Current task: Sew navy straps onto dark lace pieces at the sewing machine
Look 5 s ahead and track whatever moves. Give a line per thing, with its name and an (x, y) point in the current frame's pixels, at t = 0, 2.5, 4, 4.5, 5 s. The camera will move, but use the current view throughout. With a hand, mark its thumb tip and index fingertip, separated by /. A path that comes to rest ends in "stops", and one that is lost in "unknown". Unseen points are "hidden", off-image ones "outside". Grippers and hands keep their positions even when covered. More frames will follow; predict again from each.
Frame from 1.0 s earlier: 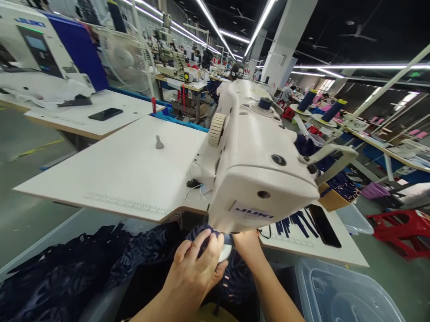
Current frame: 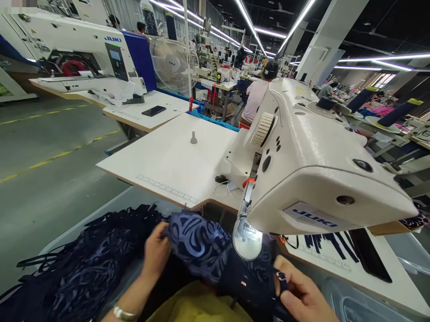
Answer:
dark navy lace bra piece: (212, 255) (248, 271) (259, 269) stops
right hand: (280, 291)/(281, 299) (260, 276)/(258, 272) (266, 231)/(258, 227) stops

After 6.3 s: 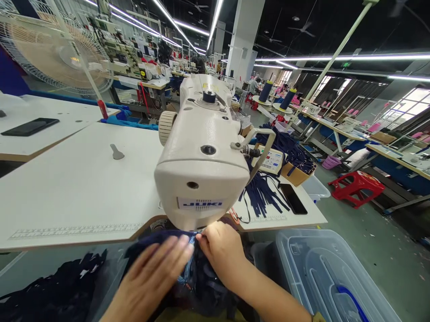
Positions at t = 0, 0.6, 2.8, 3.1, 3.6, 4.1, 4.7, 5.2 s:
dark navy lace bra piece: (196, 273) (206, 270) hidden (217, 263) (211, 267) (213, 263) stops
navy strap with metal slider: hidden hidden hidden (256, 199) (223, 215) (215, 223) (215, 224) hidden
right hand: (200, 235)/(204, 241) (211, 223)/(210, 223) (258, 200)/(254, 195) (255, 199)/(253, 201) (215, 220)/(218, 216) (209, 226)/(211, 223) (208, 224)/(209, 220) (207, 224)/(211, 224)

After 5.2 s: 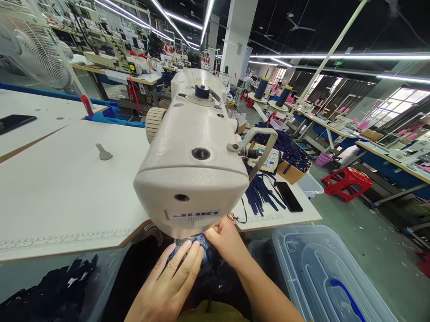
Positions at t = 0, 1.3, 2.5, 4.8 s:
dark navy lace bra piece: (211, 270) (214, 269) (212, 268) (180, 266)
left hand: (188, 278)/(204, 256) (198, 268)/(204, 244) (198, 261)/(197, 245) unknown
right hand: (203, 227)/(207, 228) (197, 219)/(194, 225) (200, 220)/(189, 221) (207, 208)/(204, 211)

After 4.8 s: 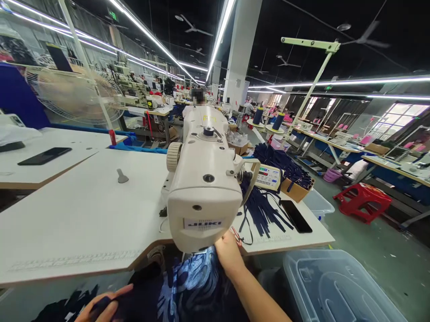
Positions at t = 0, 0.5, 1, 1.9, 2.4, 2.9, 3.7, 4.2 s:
dark navy lace bra piece: (188, 286) (196, 303) outside outside outside (223, 309) (211, 321) (210, 321)
navy strap with metal slider: hidden (256, 241) (213, 290) (204, 304) (209, 312) (234, 283) (231, 280) (238, 291)
right hand: (213, 226)/(210, 230) (291, 221)/(287, 224) (212, 296)/(209, 295) (206, 303)/(202, 300) (216, 314)/(203, 310) (272, 247)/(269, 240) (219, 290)/(215, 289) (215, 304)/(211, 305)

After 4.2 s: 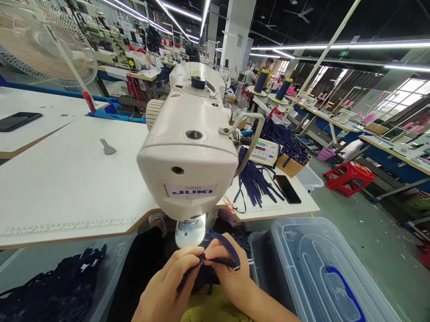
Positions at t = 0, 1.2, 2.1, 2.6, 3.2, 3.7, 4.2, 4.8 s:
dark navy lace bra piece: (202, 276) (205, 259) (207, 255) (238, 258) (205, 270) (201, 272) (199, 273) (203, 259)
navy strap with metal slider: (228, 251) (206, 219) (200, 222) (211, 215) (222, 238) (223, 242) (220, 242) (205, 221)
left hand: (197, 268)/(199, 264) (188, 262)/(200, 244) (192, 248)/(201, 231) unknown
right hand: (206, 262)/(203, 263) (198, 229)/(200, 218) (202, 206)/(200, 209) (201, 237)/(215, 235) (203, 252)/(206, 250) (202, 252)/(205, 252) (200, 253)/(203, 253) (199, 233)/(201, 222)

